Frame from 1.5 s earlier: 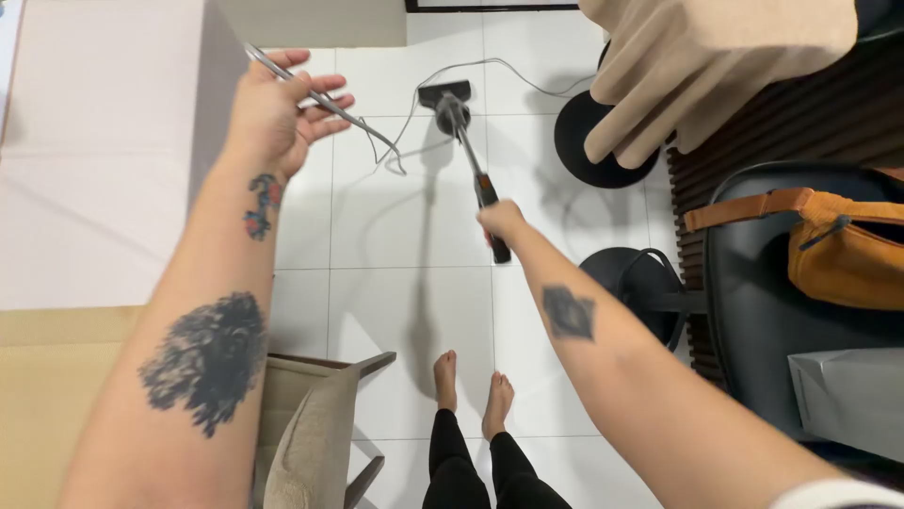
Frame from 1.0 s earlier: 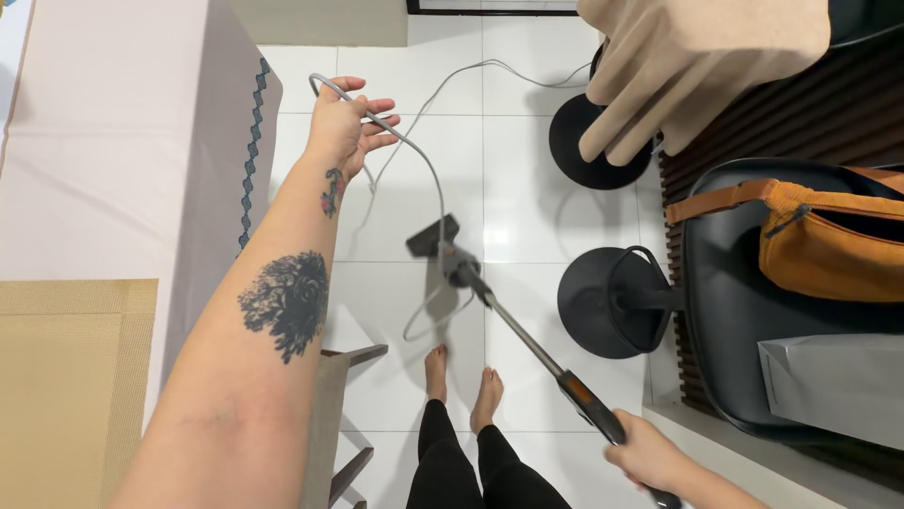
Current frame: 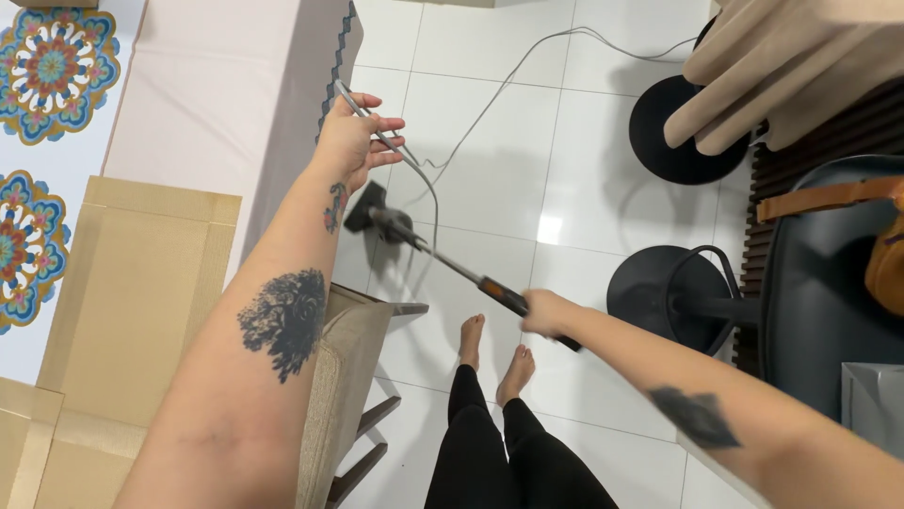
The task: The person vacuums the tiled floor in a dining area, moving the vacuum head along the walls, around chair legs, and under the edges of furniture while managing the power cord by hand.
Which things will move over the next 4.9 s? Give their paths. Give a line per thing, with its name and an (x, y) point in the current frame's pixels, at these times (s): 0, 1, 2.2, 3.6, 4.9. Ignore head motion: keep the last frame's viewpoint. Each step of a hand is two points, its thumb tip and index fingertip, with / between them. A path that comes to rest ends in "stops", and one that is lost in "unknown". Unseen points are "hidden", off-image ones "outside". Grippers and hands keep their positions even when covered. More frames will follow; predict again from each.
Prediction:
black and grey stick vacuum cleaner: (445, 262) (538, 304) (395, 129) (462, 23) (504, 2)
grey power cord: (404, 156) (439, 159) outside outside outside
left hand: (373, 116)/(374, 101) (412, 101)/(410, 91) outside outside outside
right hand: (527, 325)/(527, 315) (662, 394)/(663, 380) (454, 183)/(458, 179) (521, 83)/(524, 82) (503, 78)/(516, 90)

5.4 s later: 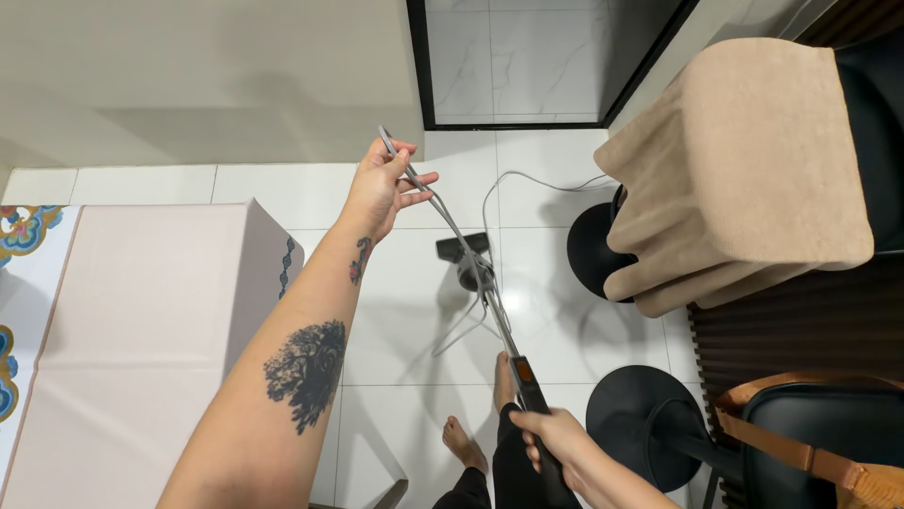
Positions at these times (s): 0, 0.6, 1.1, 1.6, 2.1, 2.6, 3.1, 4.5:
black and grey stick vacuum cleaner: (499, 314) (455, 171) (450, 222) (452, 267) (510, 274) (507, 157) (515, 221) (580, 131)
grey power cord: (428, 194) (393, 149) (429, 123) (408, 67) (399, 52) (405, 38) (437, 63) (512, 38)
left hand: (402, 148)/(410, 150) (369, 108)/(376, 109) (415, 78)/(422, 79) outside outside outside outside outside
right hand: (514, 415)/(531, 434) (448, 228)/(455, 235) (461, 315)/(465, 318) (466, 362)/(478, 369) (533, 375)/(545, 383) (518, 224)/(523, 224) (518, 305)/(524, 315) (555, 185)/(556, 190)

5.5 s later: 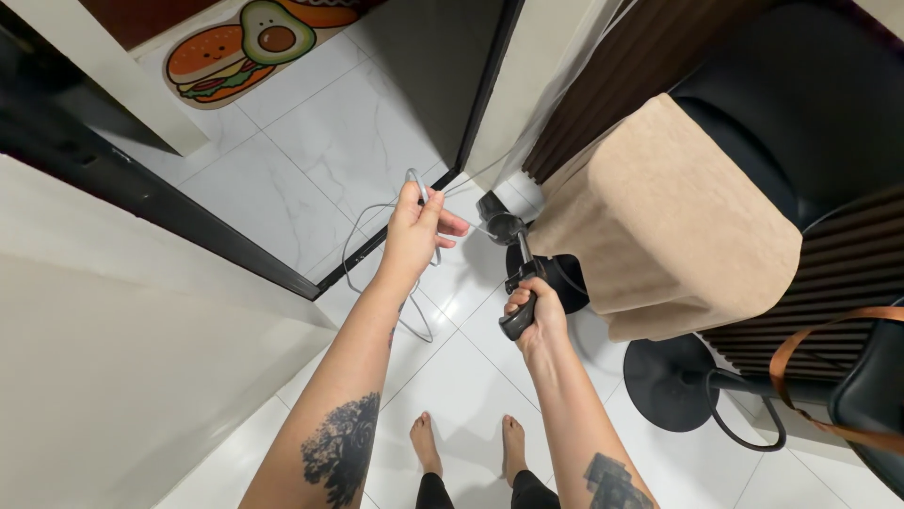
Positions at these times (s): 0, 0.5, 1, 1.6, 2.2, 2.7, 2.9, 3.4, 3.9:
black and grey stick vacuum cleaner: (523, 249) (523, 229) (528, 213) (511, 316) (634, 342) (589, 380) (552, 419) (459, 412) (402, 422)
grey power cord: (417, 184) (448, 161) (448, 199) (410, 248) (425, 339) (430, 424) (489, 428) (461, 439) (413, 488)
left hand: (435, 190)/(437, 200) (467, 180)/(468, 185) (449, 165)/(458, 155) (378, 215)/(376, 201) (437, 373)/(425, 361) (482, 384)/(445, 388) (475, 395)/(443, 400) (432, 418)/(433, 419) (370, 470)/(382, 469)
right hand: (521, 284)/(527, 288) (514, 263)/(520, 269) (501, 230)/(507, 232) (519, 396)/(524, 400) (729, 374)/(736, 376) (815, 389)/(784, 394) (765, 403)/(738, 405) (624, 366)/(615, 358) (515, 379)/(513, 372)

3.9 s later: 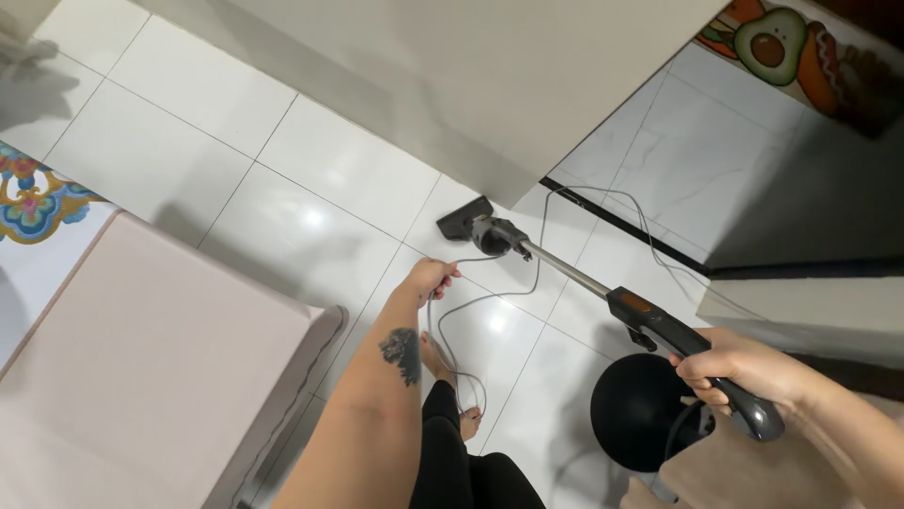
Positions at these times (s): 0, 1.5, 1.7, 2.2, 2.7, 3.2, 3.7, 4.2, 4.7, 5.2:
black and grey stick vacuum cleaner: (568, 270) (338, 68) (283, 41) outside outside outside (213, 24) (210, 101) outside outside
grey power cord: (449, 311) (377, 162) (338, 139) (227, 81) outside outside (187, 87) (180, 143) outside outside
left hand: (455, 265)/(457, 277) (307, 75)/(316, 73) (252, 69)/(266, 65) (157, 33)/(169, 25) outside outside (86, 18)/(102, 13) (81, 97)/(90, 89) (5, 59)/(22, 57) (5, 35)/(20, 33)
right hand: (684, 371)/(679, 369) (386, 88)/(380, 65) (332, 58)/(329, 34) (212, 1)/outside outside outside (296, 36)/(290, 18) (293, 129)/(293, 107) (79, 9)/outside outside

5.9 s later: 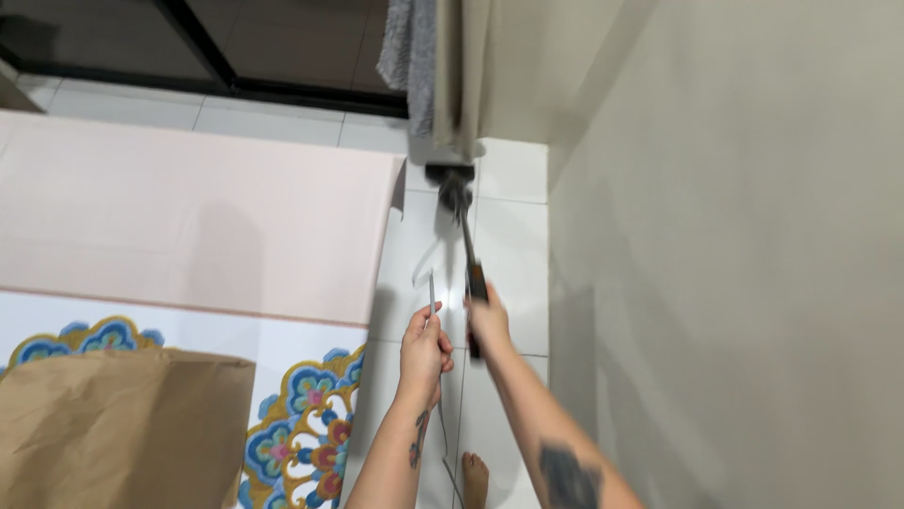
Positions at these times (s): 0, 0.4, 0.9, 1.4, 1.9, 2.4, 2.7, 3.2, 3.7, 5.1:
black and grey stick vacuum cleaner: (468, 240) (442, 188) (430, 353) outside outside (458, 387) (472, 468) outside outside outside
grey power cord: (432, 297) (415, 283) (394, 415) outside outside outside outside outside outside outside
left hand: (434, 316)/(444, 305) (415, 308)/(425, 298) (401, 444)/(411, 429) outside outside outside outside outside outside outside
right hand: (468, 300)/(473, 285) (429, 215)/(439, 202) (455, 430)/(469, 386) outside outside (470, 437)/(476, 410) outside outside outside outside

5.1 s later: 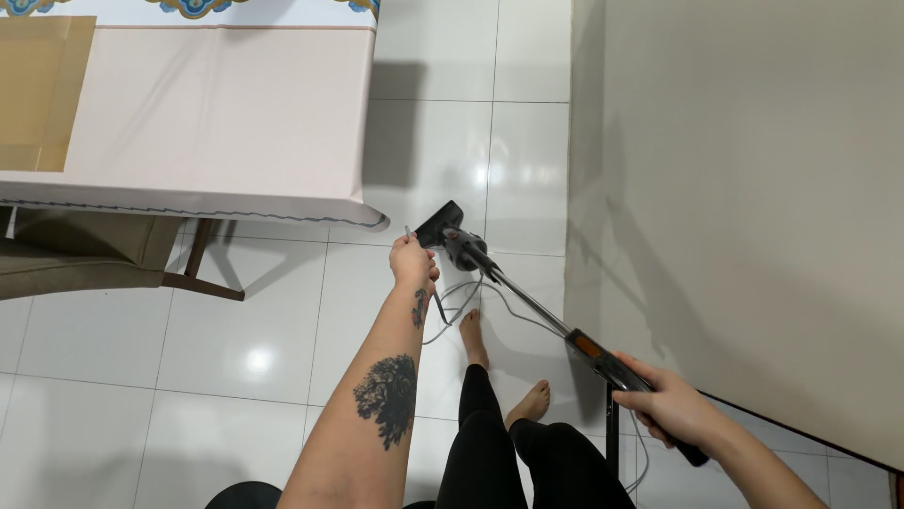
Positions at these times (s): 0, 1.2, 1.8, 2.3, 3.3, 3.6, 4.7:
black and grey stick vacuum cleaner: (528, 301) (462, 263) (420, 233) (463, 158) (360, 56) (379, 51) (434, 71)
grey power cord: (445, 314) (424, 297) (424, 311) (438, 218) (416, 131) (414, 126) (466, 153)
left hand: (411, 238)/(415, 234) (388, 265)/(393, 259) (397, 250)/(401, 248) (417, 186)/(424, 184) (379, 95)/(383, 104) (371, 97)/(373, 98) (432, 130)/(433, 127)
right hand: (613, 392)/(615, 353) (525, 344)/(519, 302) (468, 293)/(471, 265) (520, 216)/(523, 192) (401, 76)/(391, 75) (427, 73)/(415, 71) (501, 107)/(497, 95)

